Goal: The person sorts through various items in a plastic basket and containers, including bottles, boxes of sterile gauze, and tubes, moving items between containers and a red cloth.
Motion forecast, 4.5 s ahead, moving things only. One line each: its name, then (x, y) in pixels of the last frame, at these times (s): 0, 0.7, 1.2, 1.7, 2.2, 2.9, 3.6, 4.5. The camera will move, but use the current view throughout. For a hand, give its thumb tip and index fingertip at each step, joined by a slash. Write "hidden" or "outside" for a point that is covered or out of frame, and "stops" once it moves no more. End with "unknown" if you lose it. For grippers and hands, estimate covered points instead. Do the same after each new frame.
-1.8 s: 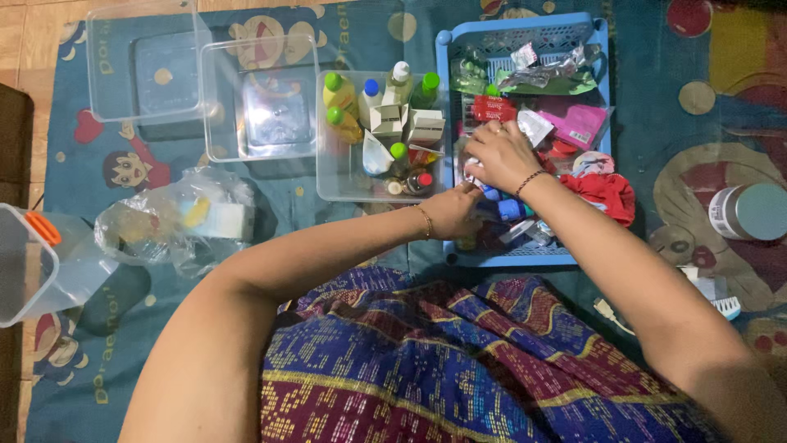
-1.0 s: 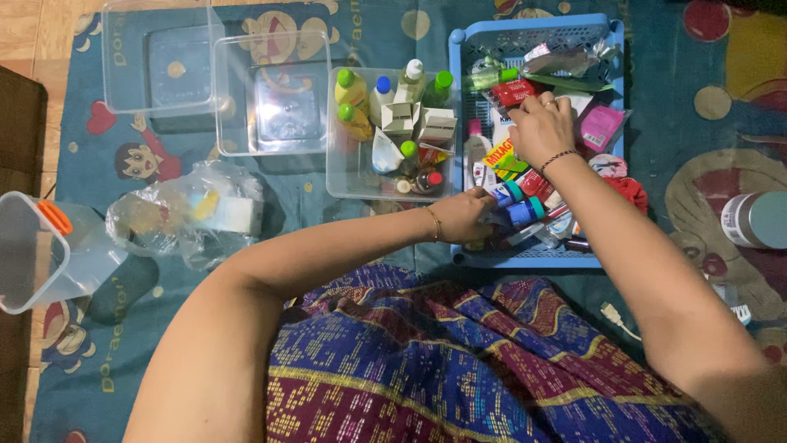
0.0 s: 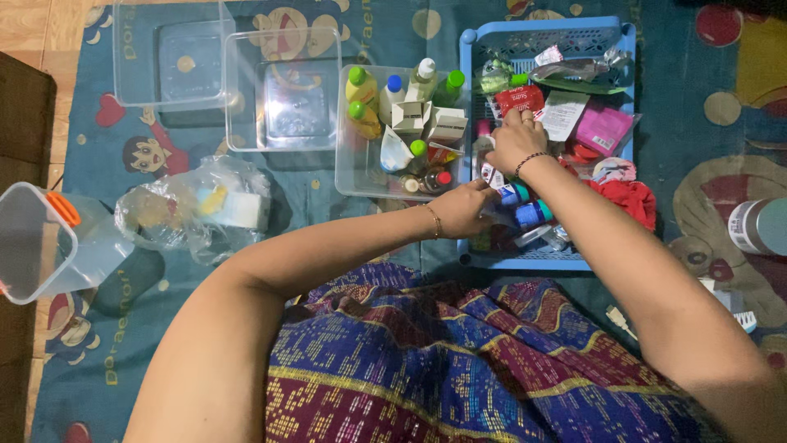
white lotion bottle with pink cap: (483, 150) (488, 151) (485, 147) (501, 131) (548, 129) (512, 160) (487, 131) (497, 152)
red and pastel cloth: (625, 194) (625, 194) (625, 194) (625, 194) (625, 194) (625, 194) (620, 195) (524, 116)
left hand: (494, 224)/(499, 200) (493, 226)/(495, 201) (491, 225)/(496, 200) (492, 213)/(499, 192) (504, 174)/(492, 152) (508, 182)/(505, 170) (488, 152)/(486, 138) (501, 177)/(498, 152)
right hand: (490, 160)/(497, 139) (484, 154)/(500, 135) (490, 156)/(497, 126) (510, 135)/(522, 113) (560, 122)/(575, 105) (602, 126)/(607, 118) (619, 181)/(627, 161) (519, 128)/(555, 89)

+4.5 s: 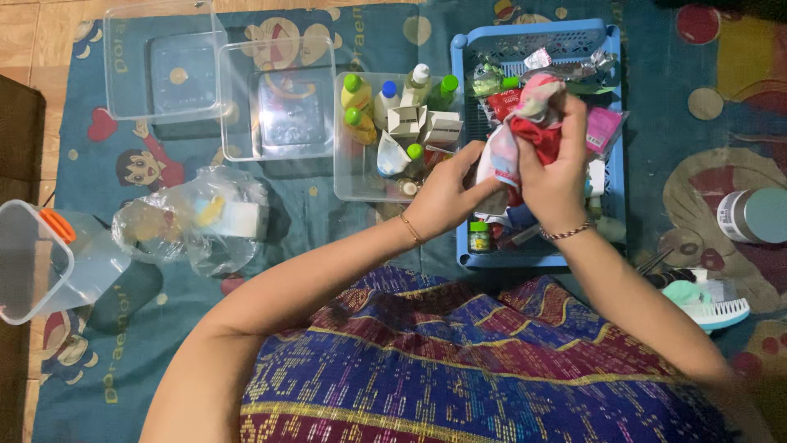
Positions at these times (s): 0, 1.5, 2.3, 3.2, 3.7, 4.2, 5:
white lotion bottle with pink cap: (494, 158) (501, 174) (498, 135) (508, 77) (499, 98) (504, 88) (492, 71)
red and pastel cloth: (529, 129) (556, 186) (560, 146) (578, 5) (593, 20) (691, 27) (652, 34)
left hand: (498, 182)/(494, 156) (503, 190)/(513, 172) (515, 177)/(487, 128) (508, 121)/(520, 65) (496, 129)/(516, 76) (508, 119)/(508, 65) (507, 92)/(490, 53)
right hand: (515, 132)/(549, 92) (569, 119)/(522, 116) (530, 111)/(524, 90) (537, 76)/(538, 55) (529, 72)/(522, 66) (522, 68)/(513, 63) (512, 34)/(503, 16)

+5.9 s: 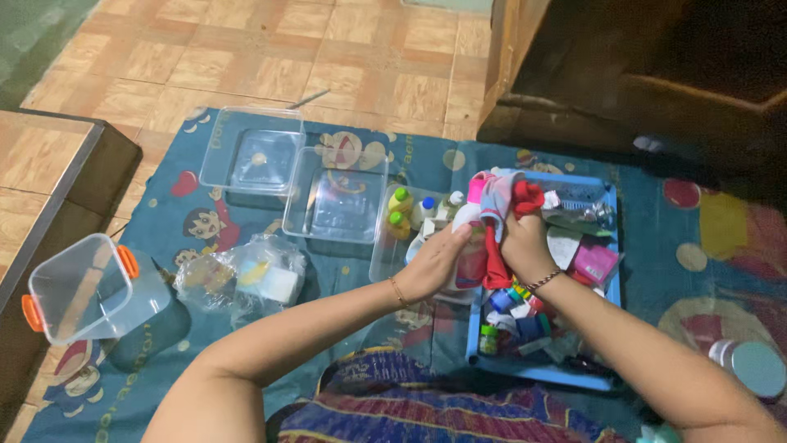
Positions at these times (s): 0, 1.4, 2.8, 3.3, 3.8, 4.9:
white lotion bottle with pink cap: (467, 221) (440, 223) (434, 203) (434, 203) (425, 202) (444, 224)
red and pastel cloth: (502, 215) (465, 221) (454, 245) (454, 242) (462, 237) (457, 226)
left hand: (466, 229)/(483, 219) (423, 222)/(442, 232) (428, 199)/(436, 191) (409, 183)/(448, 187) (400, 178)/(439, 184) (424, 204)/(443, 210)
right hand: (499, 200)/(496, 184) (458, 231)/(456, 203) (451, 251)/(450, 225) (438, 262)/(456, 214) (453, 255)/(463, 221) (458, 214)/(449, 190)

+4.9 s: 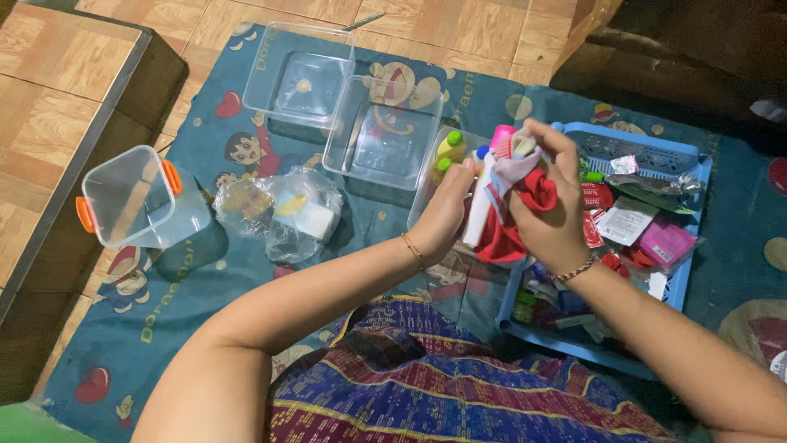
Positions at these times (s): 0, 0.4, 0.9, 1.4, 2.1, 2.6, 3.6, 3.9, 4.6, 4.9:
white lotion bottle with pink cap: (486, 191) (492, 167) (497, 180) (490, 187) (487, 187) (491, 191) (471, 172) (451, 182) (442, 187) (441, 187)
red and pastel cloth: (510, 199) (485, 215) (491, 217) (512, 213) (561, 199) (577, 227) (559, 263) stops
left hand: (466, 165)/(487, 174) (464, 155)/(504, 168) (466, 159)/(501, 180) (463, 159)/(500, 176) (459, 157)/(496, 175) (484, 169)/(506, 178) (474, 180)/(479, 162) (452, 198)/(452, 174) (436, 199)/(439, 185) (437, 201)/(438, 182)
right hand: (510, 184)/(505, 154) (478, 223)/(482, 183) (478, 226)/(480, 189) (507, 204)/(500, 192) (562, 191)/(570, 163) (575, 206)/(582, 176) (492, 168)/(486, 123) (462, 187)/(463, 167) (446, 198)/(455, 179) (446, 201)/(451, 176)

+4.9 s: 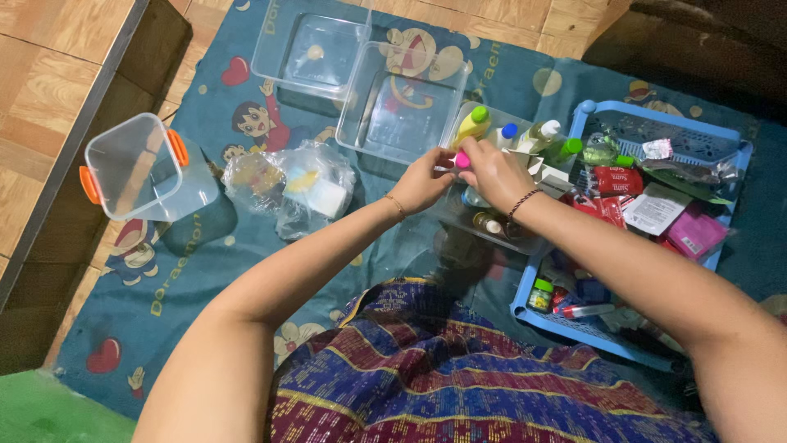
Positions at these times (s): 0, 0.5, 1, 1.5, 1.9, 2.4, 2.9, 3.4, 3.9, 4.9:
red and pastel cloth: (568, 249) (568, 249) (568, 249) (568, 249) (568, 249) (568, 249) (608, 255) (594, 251) (579, 242) (578, 240)
left hand: (451, 177)/(453, 157) (450, 167)/(449, 149) (451, 161)/(453, 143) (458, 161)/(458, 142) (476, 164)/(481, 145) (547, 216)/(567, 197) (567, 248)/(595, 224) (553, 283)/(579, 252) (550, 287)/(573, 261) (553, 287)/(569, 269)
right hand: (461, 177)/(468, 150) (463, 179)/(464, 147) (464, 177)/(465, 152) (469, 176)/(470, 148) (501, 167)/(504, 145) (631, 171)/(632, 159) (630, 201)/(627, 195) (608, 203)/(597, 198) (575, 221)/(561, 207) (582, 196)/(582, 186)

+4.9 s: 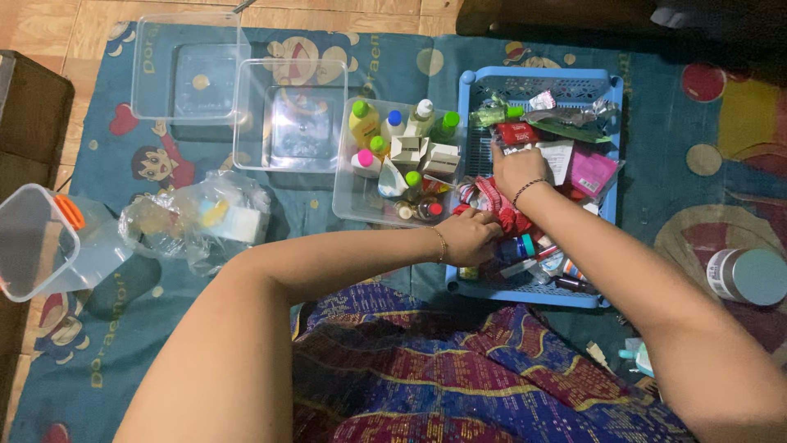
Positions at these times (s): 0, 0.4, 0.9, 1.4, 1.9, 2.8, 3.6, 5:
red and pastel cloth: (492, 206) (495, 206) (494, 205) (496, 207) (492, 210) (492, 210) (493, 208) (477, 214)
white sterile gauze box: hidden hidden hidden (498, 162) (501, 159) (508, 152) (510, 136) (422, 187)
strip of red sachets: (516, 134) (517, 133) (516, 133) (509, 131) (508, 174) (515, 184) (515, 184) hidden
left hand: (488, 254)/(500, 233) (489, 256)/(500, 234) (485, 255)/(496, 234) (487, 258)/(496, 235) (486, 259)/(496, 237) (484, 260)/(497, 236) (488, 257)/(497, 232) (433, 247)/(407, 143)
right hand: (500, 160)/(500, 151) (501, 156)/(502, 153) (489, 165)/(495, 153) (499, 167)/(496, 152) (508, 162)/(499, 158) (521, 164)/(499, 156) (530, 116)/(516, 100) (455, 196)/(428, 182)

